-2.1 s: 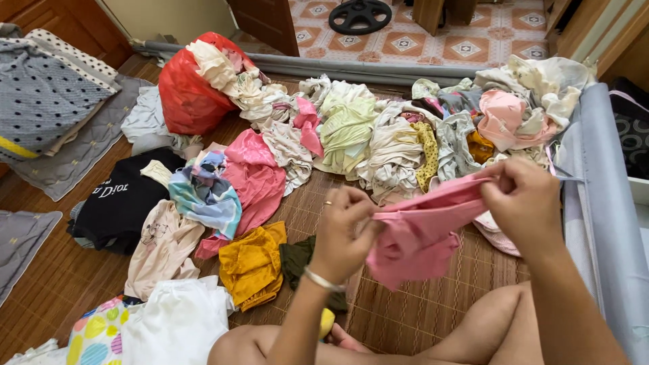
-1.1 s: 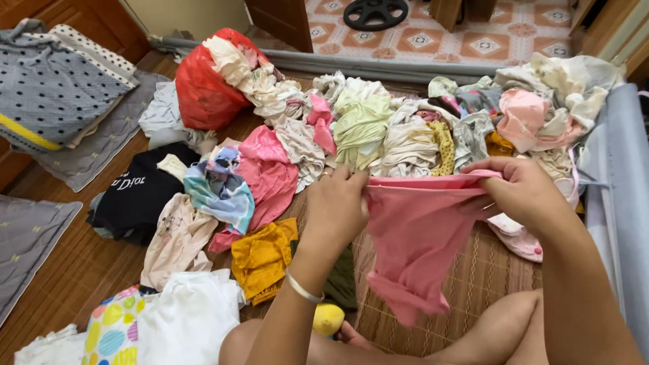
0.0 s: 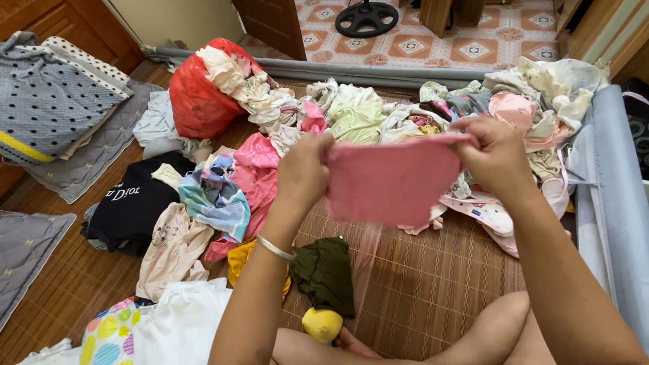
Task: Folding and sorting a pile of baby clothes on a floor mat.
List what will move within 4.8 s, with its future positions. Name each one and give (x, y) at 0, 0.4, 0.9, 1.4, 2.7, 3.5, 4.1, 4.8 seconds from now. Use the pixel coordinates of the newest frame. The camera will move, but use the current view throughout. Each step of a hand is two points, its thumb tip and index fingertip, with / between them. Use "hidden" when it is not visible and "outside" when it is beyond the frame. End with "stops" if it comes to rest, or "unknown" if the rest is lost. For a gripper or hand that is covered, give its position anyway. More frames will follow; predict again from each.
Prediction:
pink unicorn T-shirt: (390, 180) (390, 217) (395, 254) (392, 251) (388, 264) (410, 291) (384, 262) (404, 257)
left hand: (324, 158)/(331, 155) (374, 281)/(383, 276) (385, 322)/(360, 307) (373, 299)/(367, 305) (350, 293)/(338, 303) (346, 318)/(337, 312) (386, 296)/(377, 277) (384, 261)/(389, 253)
right hand: (460, 142)/(454, 138) (473, 253)/(468, 241) (448, 284)/(457, 273) (439, 278)/(446, 274) (449, 271)/(446, 285) (492, 302)/(488, 300) (407, 285)/(409, 254) (401, 276)/(400, 264)

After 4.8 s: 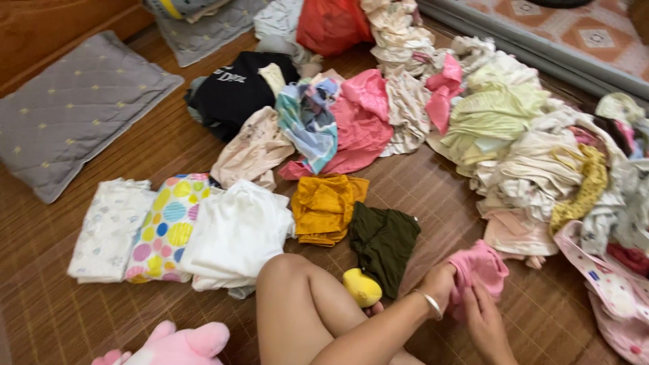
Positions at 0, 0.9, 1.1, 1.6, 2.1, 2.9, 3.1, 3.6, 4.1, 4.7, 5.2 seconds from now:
pink unicorn T-shirt: (479, 272) (270, 232) (238, 226) stops
dark olive green garment: (383, 243) (383, 243) (383, 243) (383, 243) (381, 241) (323, 198) (324, 195) (313, 234) stops
mustard yellow garment: (327, 208) (327, 208) (327, 208) (327, 208) (327, 208) (327, 208) (350, 181) (320, 152) stops
coral pink sleeveless dress: (360, 132) (360, 132) (360, 132) (360, 132) (360, 132) (360, 132) (360, 132) (346, 129) (362, 152) (387, 175) (511, 304)
right hand: (468, 290)/(470, 276) (462, 270)/(462, 250) (495, 235)/(490, 228) (475, 256)/(476, 256) (418, 271)/(419, 266) (441, 284)/(431, 285) (442, 284)/(432, 286) (432, 283)/(424, 286) (429, 277)/(421, 273) (439, 289)/(430, 291) (478, 294)/(476, 276)

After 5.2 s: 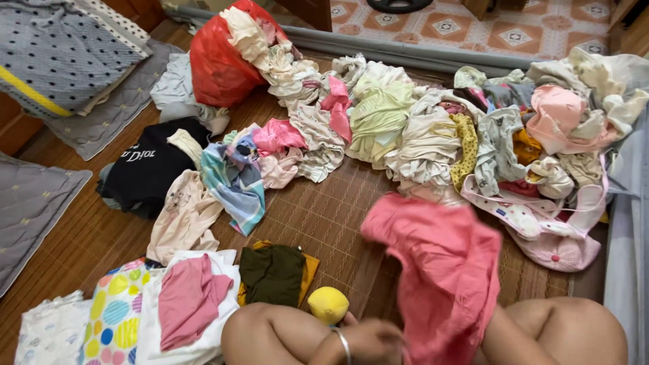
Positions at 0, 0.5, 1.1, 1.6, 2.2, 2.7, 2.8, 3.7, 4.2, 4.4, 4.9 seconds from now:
coral pink sleeveless dress: (441, 269) (358, 230) (448, 249) (418, 269) (390, 184) (376, 254) (378, 253) (353, 251) (358, 248) (358, 248) (356, 257)
left hand: (396, 342)/(402, 340) (286, 206)/(345, 190) (474, 322)/(422, 191) (399, 198)/(403, 198) (327, 179)/(338, 166) (338, 279)/(331, 272) (328, 270)/(321, 265) (316, 247)/(319, 252) (338, 253)/(334, 255) (355, 262)/(349, 264) (330, 263)/(298, 248)
right hand: (406, 272)/(402, 257) (415, 233)/(411, 231) (433, 211)/(446, 187) (455, 212)/(420, 196) (462, 181)/(452, 166) (446, 279)/(447, 254) (435, 263)/(450, 244) (364, 293)/(361, 252) (387, 305)/(383, 293) (381, 259)/(392, 242) (384, 262)/(390, 259)

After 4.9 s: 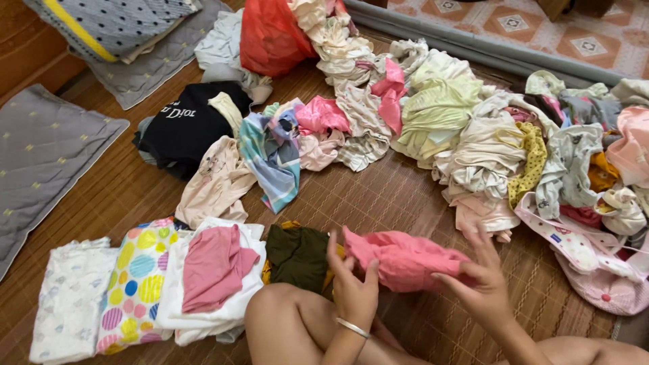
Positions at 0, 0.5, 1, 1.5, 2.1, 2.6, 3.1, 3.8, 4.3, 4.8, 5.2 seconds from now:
dark olive green garment: (297, 255) (297, 255) (304, 239) hidden hidden hidden hidden hidden hidden hidden hidden
mustard yellow garment: (331, 266) (331, 266) (337, 247) (288, 269) stops
coral pink sleeveless dress: (404, 260) (384, 261) (423, 238) (330, 224) (312, 232) (305, 226) (292, 226) stops
pale pink long-sleeved baby top: (319, 150) (319, 150) (319, 150) (319, 150) (312, 139) (334, 166) (486, 240) (515, 261) (490, 276) (486, 292) (428, 259)
left hand: (376, 262)/(343, 238) (340, 238)/(323, 227) (327, 276)/(315, 247) (248, 223)/(243, 217) (342, 249)/(316, 216) (337, 236)/(309, 210) (358, 235)/(322, 205) (463, 243)/(471, 243) (438, 284)/(443, 250) (405, 209)/(395, 208) (393, 288)/(379, 274)
right hand: (438, 273)/(446, 270) (402, 261)/(404, 227) (433, 218)/(439, 193) (353, 200)/(358, 177) (321, 174)/(316, 164) (371, 186)/(371, 179) (499, 206)/(501, 185) (586, 273)/(606, 207) (554, 264)/(541, 246) (552, 242)/(555, 228) (436, 307)/(443, 290)

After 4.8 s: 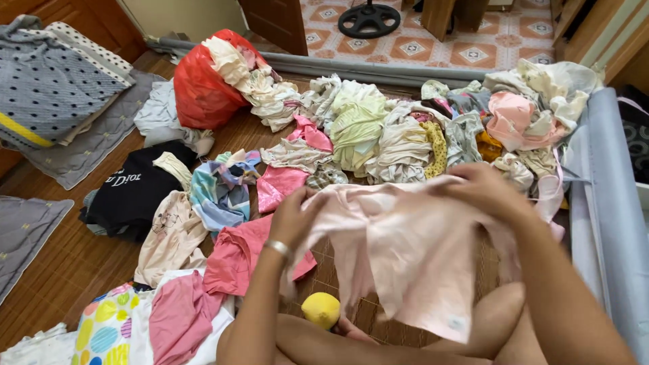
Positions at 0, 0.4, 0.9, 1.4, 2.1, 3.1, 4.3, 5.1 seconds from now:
pale pink long-sleeved baby top: (406, 248) (371, 244) (373, 248) (374, 248) (369, 246) (377, 244) (394, 235) (409, 251)
left hand: (325, 199)/(321, 202) (351, 281)/(336, 272) (347, 281)/(341, 285) (343, 237)/(346, 231) (354, 245)/(342, 216) (352, 219)/(342, 209) (391, 239)/(393, 230) (389, 257)/(382, 250)
right hand: (436, 193)/(439, 183) (387, 283)/(391, 267) (399, 292)/(404, 288) (351, 235)/(358, 236) (366, 227)/(367, 232) (380, 221)/(383, 218) (407, 240)/(407, 231) (405, 230)/(413, 233)

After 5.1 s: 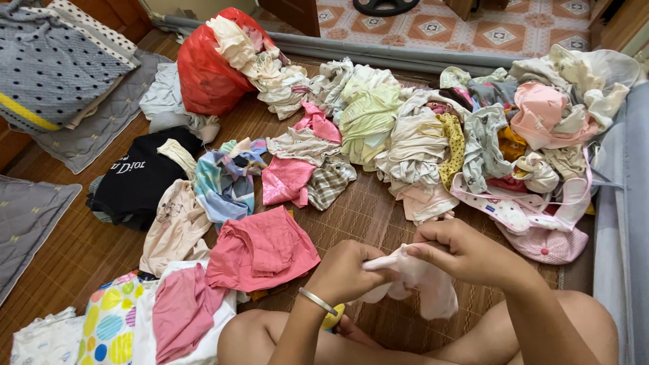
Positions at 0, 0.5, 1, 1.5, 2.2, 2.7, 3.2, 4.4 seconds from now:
pale pink long-sleeved baby top: (416, 279) (385, 281) (374, 291) (371, 271) (374, 273) (370, 271) (374, 265) (383, 275)
left hand: (394, 284)/(386, 273) (375, 249)/(385, 243) (384, 279)/(381, 261) (366, 254)/(363, 251) (378, 257)/(375, 253) (374, 257)/(373, 251) (374, 253)/(371, 244) (391, 261)/(386, 255)
right hand: (412, 254)/(421, 257) (405, 247)/(413, 242) (375, 271)/(374, 254) (392, 254)/(387, 248) (389, 262)/(392, 252) (386, 269)/(387, 256) (386, 262)/(386, 257) (406, 267)/(402, 252)

